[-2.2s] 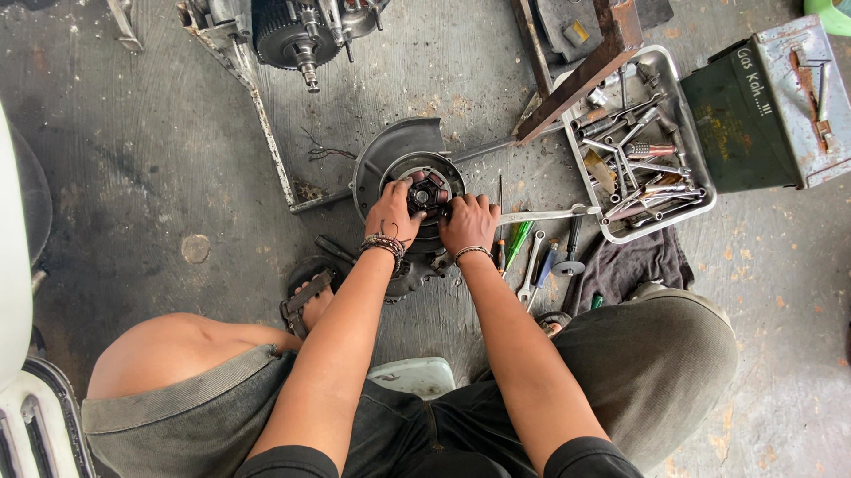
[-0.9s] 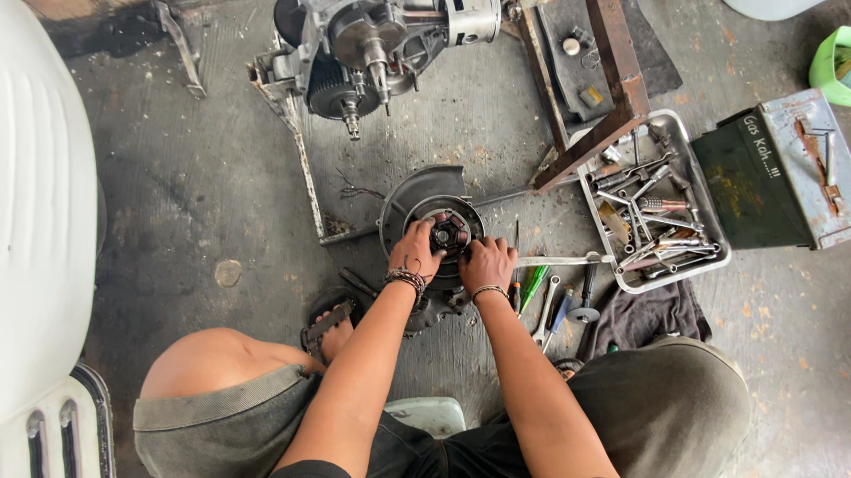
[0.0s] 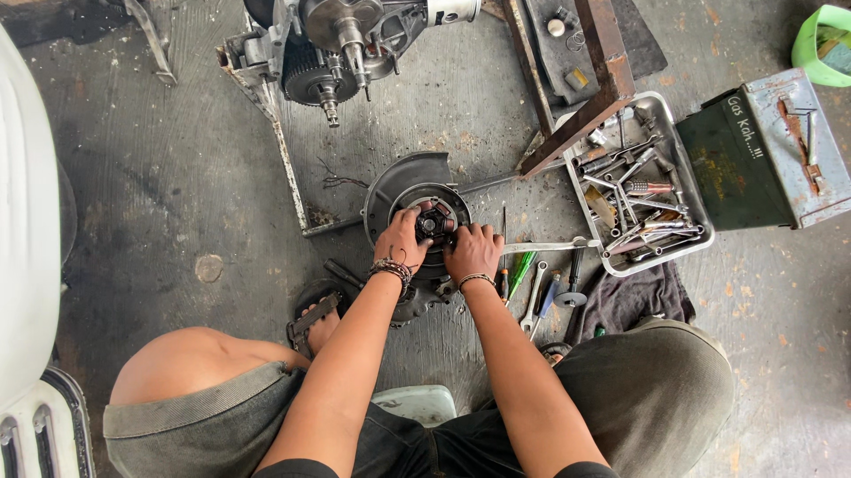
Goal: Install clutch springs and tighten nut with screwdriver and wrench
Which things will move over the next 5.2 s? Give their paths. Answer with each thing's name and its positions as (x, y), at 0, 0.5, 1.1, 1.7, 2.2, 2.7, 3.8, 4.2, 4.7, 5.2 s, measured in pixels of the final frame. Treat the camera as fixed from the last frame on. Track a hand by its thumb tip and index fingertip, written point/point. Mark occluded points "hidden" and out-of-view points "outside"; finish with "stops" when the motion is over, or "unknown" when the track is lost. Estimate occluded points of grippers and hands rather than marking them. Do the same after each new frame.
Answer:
blue-handled screwdriver: (547, 301) (547, 301) (547, 301) (547, 301) (547, 301) (547, 301) (537, 298) (518, 291) (537, 299) (538, 300)
silver combination wrench: (533, 296) (533, 296) (533, 296) (533, 296) (533, 296) (533, 296) (533, 296) (515, 302) (525, 289) (508, 313)
left hand: (429, 240)/(417, 212) (429, 240)/(417, 212) (429, 241)/(417, 213) (430, 242)/(417, 213) (428, 242)/(417, 213) (541, 253)/(551, 227) (506, 327)/(511, 306) (501, 326)/(503, 308) (498, 330)/(509, 306) (523, 316)/(518, 299)
right hand: (449, 249)/(459, 242) (449, 247)/(459, 245) (449, 250)/(459, 242) (449, 249)/(458, 243) (448, 247)/(459, 236) (597, 270)/(606, 268) (522, 331)/(528, 327) (505, 323)/(511, 319) (529, 331)/(530, 328) (532, 269)/(544, 257)

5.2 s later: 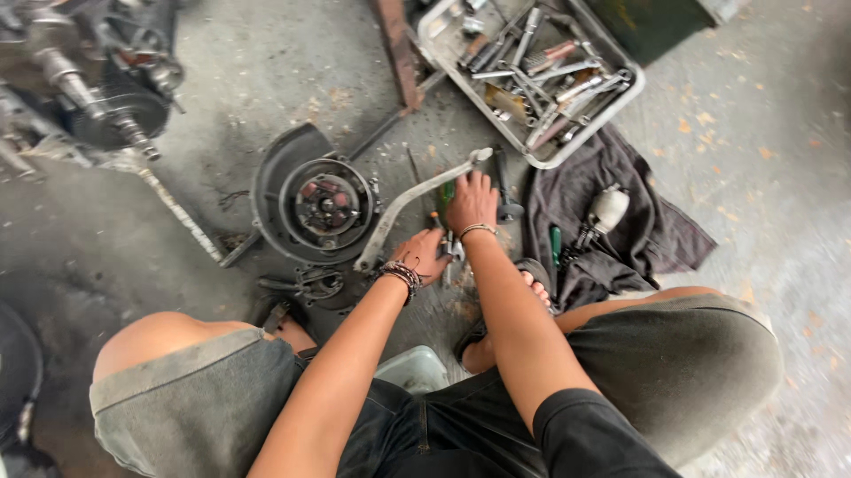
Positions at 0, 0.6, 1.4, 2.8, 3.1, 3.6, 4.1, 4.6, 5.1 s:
green-handled screwdriver: (444, 202) (431, 209) (412, 219) (324, 205) stops
blue-handled screwdriver: (458, 223) (414, 220) stops
left hand: (450, 256)/(443, 240) (313, 241)/(314, 235) (318, 243)/(302, 229) (320, 224)/(288, 195) stops
right hand: (454, 201)/(460, 183) (437, 176)/(448, 173) (423, 228)/(440, 225) (323, 175)/(325, 172) (322, 173)/(326, 171) (318, 172)/(321, 172) (317, 168)/(329, 167) (311, 168)/(327, 164) (306, 173)/(325, 165)

